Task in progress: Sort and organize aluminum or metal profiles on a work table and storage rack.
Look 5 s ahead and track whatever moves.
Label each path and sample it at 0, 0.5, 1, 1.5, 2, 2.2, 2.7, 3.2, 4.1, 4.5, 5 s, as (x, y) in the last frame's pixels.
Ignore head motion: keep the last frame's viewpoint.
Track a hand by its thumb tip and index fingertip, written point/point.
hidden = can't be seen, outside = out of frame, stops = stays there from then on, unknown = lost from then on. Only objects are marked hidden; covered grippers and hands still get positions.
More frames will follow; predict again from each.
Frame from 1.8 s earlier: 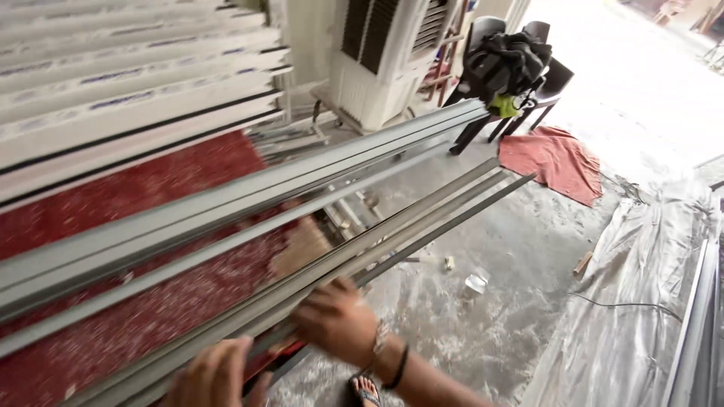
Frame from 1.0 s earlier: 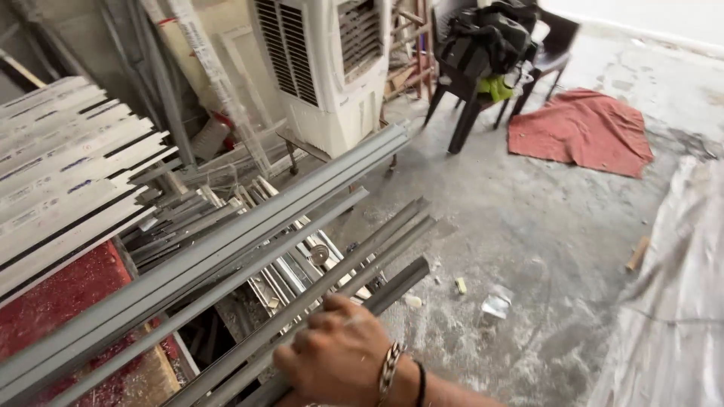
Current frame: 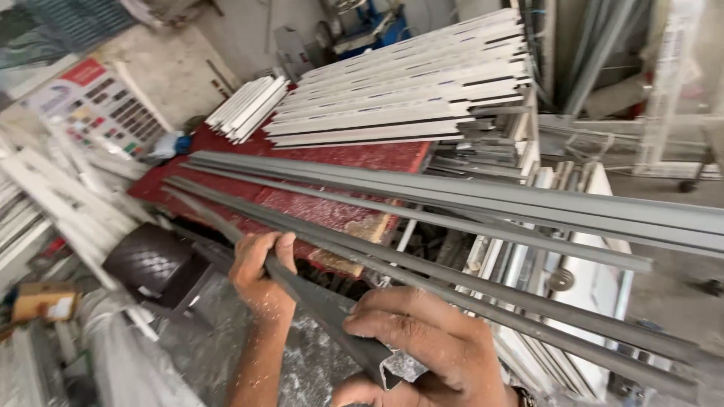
dark grey metal channel: (271, 266) (210, 272) (254, 267) (327, 272) (329, 249) (397, 254) stops
long grey metal channel: (322, 234) (322, 234) (322, 234) (322, 234) (322, 234) (322, 234) (316, 218) (371, 220) (430, 241) (434, 249) (434, 249)
long grey metal channel: (322, 237) (322, 237) (322, 237) (322, 237) (322, 237) (322, 237) (340, 232) (394, 254) (426, 266) (437, 267) (440, 267)
left hand: (294, 231)/(284, 235) (235, 226)/(236, 237) (269, 233)/(265, 242) (406, 298)/(388, 299) (422, 326)/(414, 294) (415, 291)/(410, 273) (415, 263)/(411, 252) (429, 236)/(410, 252) (443, 234)/(425, 241) (457, 287)/(456, 268) (462, 277)/(452, 270)
right hand: (342, 403)/(349, 330) outside/(272, 335) (329, 395)/(331, 336) (483, 380)/(485, 354) (556, 315)/(565, 290) (561, 308)/(567, 295) (560, 297)/(570, 301) (570, 294)/(588, 314) (719, 359)/(707, 357) outside/(708, 364) outside/(708, 375)

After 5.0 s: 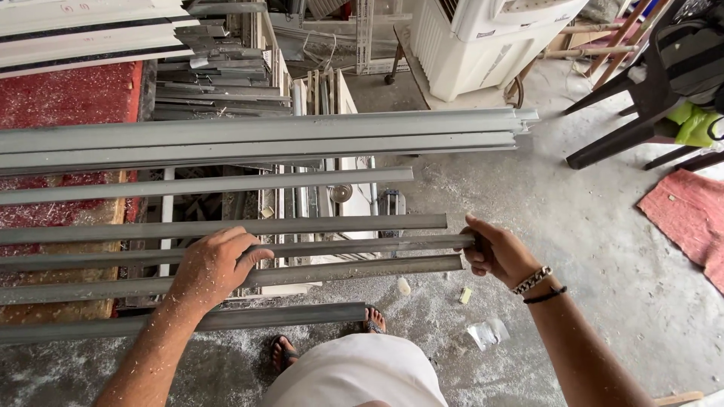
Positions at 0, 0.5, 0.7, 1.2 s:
long grey metal channel: (249, 278) (249, 278) (249, 278) (235, 284)
left hand: (272, 257)/(255, 249) (272, 272)/(259, 248) (265, 298)/(256, 269) (252, 294)/(256, 278)
right hand: (470, 223)/(464, 247) (473, 239)/(458, 249) (455, 280)/(475, 257) (452, 278)/(453, 263)

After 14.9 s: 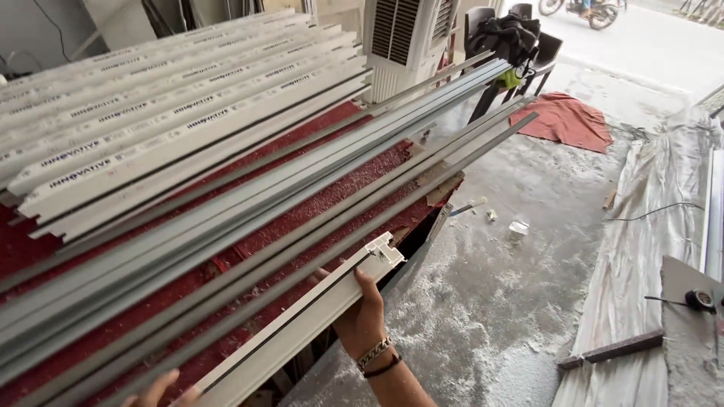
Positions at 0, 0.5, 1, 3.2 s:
short white PVC profile: (288, 330) (261, 339) (287, 333) hidden
right hand: (356, 270)/(330, 271) (332, 282)/(320, 308) (341, 272)/(347, 262) (555, 272)/(558, 272)

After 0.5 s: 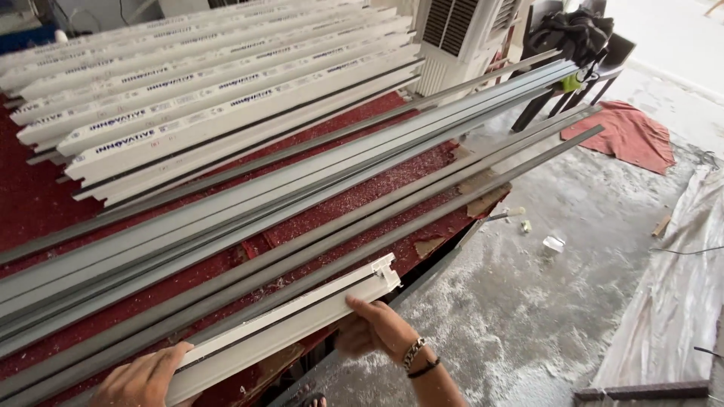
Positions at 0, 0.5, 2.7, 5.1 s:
short white PVC profile: (277, 330) (303, 328) hidden (332, 276)
left hand: (196, 389)/(189, 341) (246, 366)/(229, 335) (567, 210)/(561, 207) (425, 226)/(385, 212)
right hand: (358, 292)/(342, 314) (367, 280)/(375, 271) (591, 306)/(594, 307) unknown

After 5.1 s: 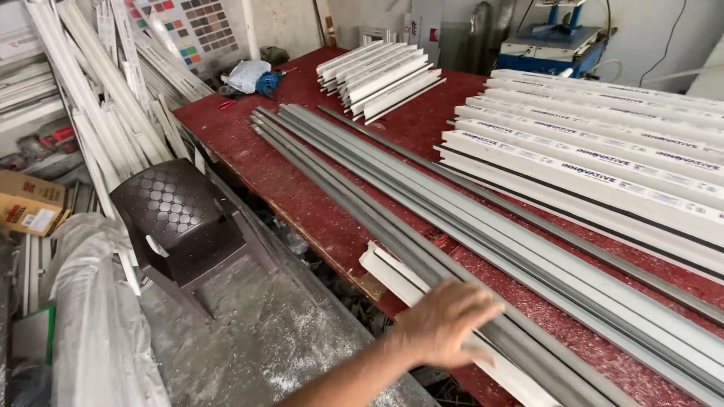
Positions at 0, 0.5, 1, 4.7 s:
dark grey metal channel: (390, 249) (389, 272) (400, 300) hidden
left hand: (503, 357)/(497, 307) (380, 290)/(386, 262) (325, 247)/(333, 249) unknown

